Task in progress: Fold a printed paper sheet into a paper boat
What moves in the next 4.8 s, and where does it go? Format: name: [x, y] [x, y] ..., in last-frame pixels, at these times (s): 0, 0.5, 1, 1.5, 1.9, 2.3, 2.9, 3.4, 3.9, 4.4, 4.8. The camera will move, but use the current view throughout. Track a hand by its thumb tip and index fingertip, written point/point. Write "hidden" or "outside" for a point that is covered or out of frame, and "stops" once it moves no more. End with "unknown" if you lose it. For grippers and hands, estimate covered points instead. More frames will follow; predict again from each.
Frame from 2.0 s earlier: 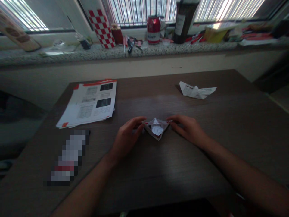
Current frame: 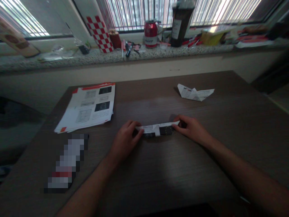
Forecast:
paper boat with black and red print: [158, 130] [158, 130] [157, 130] [157, 131] [159, 134] [159, 137] [161, 138] [162, 136] [162, 136] [161, 140] [161, 142]
left hand: [143, 130]/[142, 128] [147, 139]/[157, 130] [149, 139]/[155, 129] [151, 139]/[156, 131] [152, 140]/[156, 131] [155, 139]/[158, 136] [156, 139]/[157, 136] [153, 136]/[156, 133] [151, 134]/[153, 135] [155, 138]/[155, 140] [157, 140]/[157, 142]
right hand: [173, 126]/[174, 125] [173, 126]/[172, 124] [168, 137]/[160, 129] [168, 137]/[159, 130] [166, 138]/[160, 131] [166, 140]/[161, 136] [165, 138]/[162, 137] [168, 136]/[164, 136] [168, 135]/[164, 135] [165, 141]/[161, 137] [163, 141]/[162, 141]

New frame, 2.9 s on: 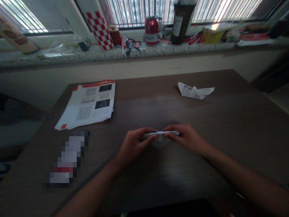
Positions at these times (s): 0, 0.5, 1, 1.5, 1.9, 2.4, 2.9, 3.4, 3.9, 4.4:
left hand: [155, 137]/[157, 134] [153, 133]/[156, 130] [151, 131]/[153, 132] [155, 136]/[155, 137] [157, 138]/[157, 140] [157, 138]/[157, 140] [158, 139]/[159, 139] [155, 136]/[156, 137] stops
right hand: [165, 136]/[162, 134] [167, 134]/[164, 133] [168, 133]/[164, 132] [164, 138]/[161, 134] [162, 139]/[162, 138] [162, 139]/[161, 139] [162, 140]/[160, 140] [164, 136]/[161, 134] [165, 135]/[160, 133] [165, 135]/[162, 136]

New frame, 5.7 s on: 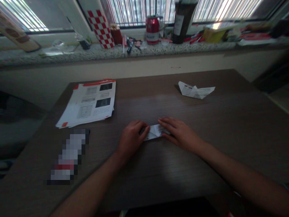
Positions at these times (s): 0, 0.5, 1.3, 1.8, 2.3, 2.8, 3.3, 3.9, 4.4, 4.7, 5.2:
paper boat with black and red print: [155, 131] [156, 132] [154, 132] [158, 131] [156, 132] [155, 130] [157, 129] [157, 132] [158, 124] [161, 124] [160, 125]
left hand: [149, 128]/[148, 130] [156, 143]/[156, 130] [155, 149]/[159, 133] [153, 148]/[159, 134] [145, 150]/[150, 134] [152, 137]/[152, 126] [154, 136]/[152, 126] [152, 135]/[154, 134] [150, 130]/[151, 133] [159, 137]/[161, 130] [160, 136]/[162, 124]
right hand: [163, 135]/[157, 122] [159, 147]/[155, 126] [158, 147]/[154, 124] [165, 141]/[162, 121] [164, 141]/[161, 121] [164, 134]/[159, 123] [162, 135]/[160, 123] [166, 130]/[165, 129] [163, 134]/[160, 123] [163, 133]/[160, 123] [163, 134]/[160, 128]

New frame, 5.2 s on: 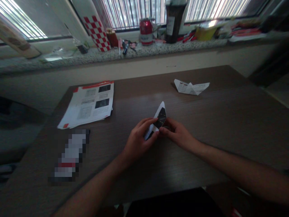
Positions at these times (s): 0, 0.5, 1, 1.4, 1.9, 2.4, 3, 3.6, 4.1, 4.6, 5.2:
paper boat with black and red print: [157, 121] [158, 123] [159, 122] [159, 123] [159, 122] [158, 124] [160, 133] [165, 134] [162, 133] [161, 139] [161, 139]
left hand: [158, 132]/[159, 120] [156, 131]/[158, 122] [158, 133]/[159, 122] [154, 128]/[158, 122] [155, 129]/[156, 120] [154, 134]/[155, 119] [151, 133]/[155, 122] [155, 137]/[158, 130] [153, 135]/[157, 133] [153, 140]/[157, 140] [150, 139]/[155, 139]
right hand: [160, 129]/[157, 124] [159, 130]/[157, 123] [160, 131]/[160, 122] [158, 132]/[157, 122] [158, 134]/[157, 121] [159, 137]/[158, 118] [163, 126]/[156, 126] [164, 129]/[158, 124] [166, 134]/[161, 135] [167, 139]/[160, 139] [169, 138]/[165, 138]

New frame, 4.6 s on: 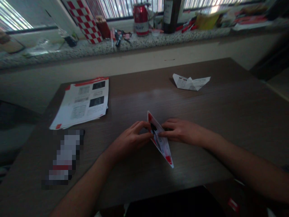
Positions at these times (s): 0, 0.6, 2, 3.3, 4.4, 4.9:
paper boat with black and red print: [159, 138] [159, 137] [160, 139] [159, 138] [152, 124] [153, 122]
left hand: [150, 139]/[155, 139] [148, 139]/[153, 138] [150, 142]/[157, 137] [147, 143]/[152, 143] [146, 134]/[147, 133] [141, 129]/[140, 123]
right hand: [166, 138]/[158, 138] [167, 137]/[164, 136] [169, 137]/[162, 137] [170, 135]/[165, 136] [171, 147]/[160, 127] [172, 127]/[166, 124]

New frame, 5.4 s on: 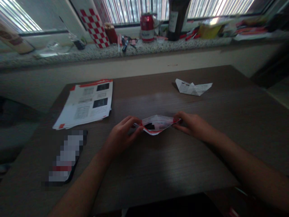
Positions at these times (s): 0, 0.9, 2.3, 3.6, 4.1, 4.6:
white printed paper boat: [193, 89] [193, 89] [193, 88] [180, 95] [170, 102] [163, 108]
right hand: [175, 126]/[173, 121] [176, 125]/[174, 122] [199, 94]/[203, 85] [189, 100]/[191, 97] [185, 105]/[187, 102] [180, 112]/[182, 108]

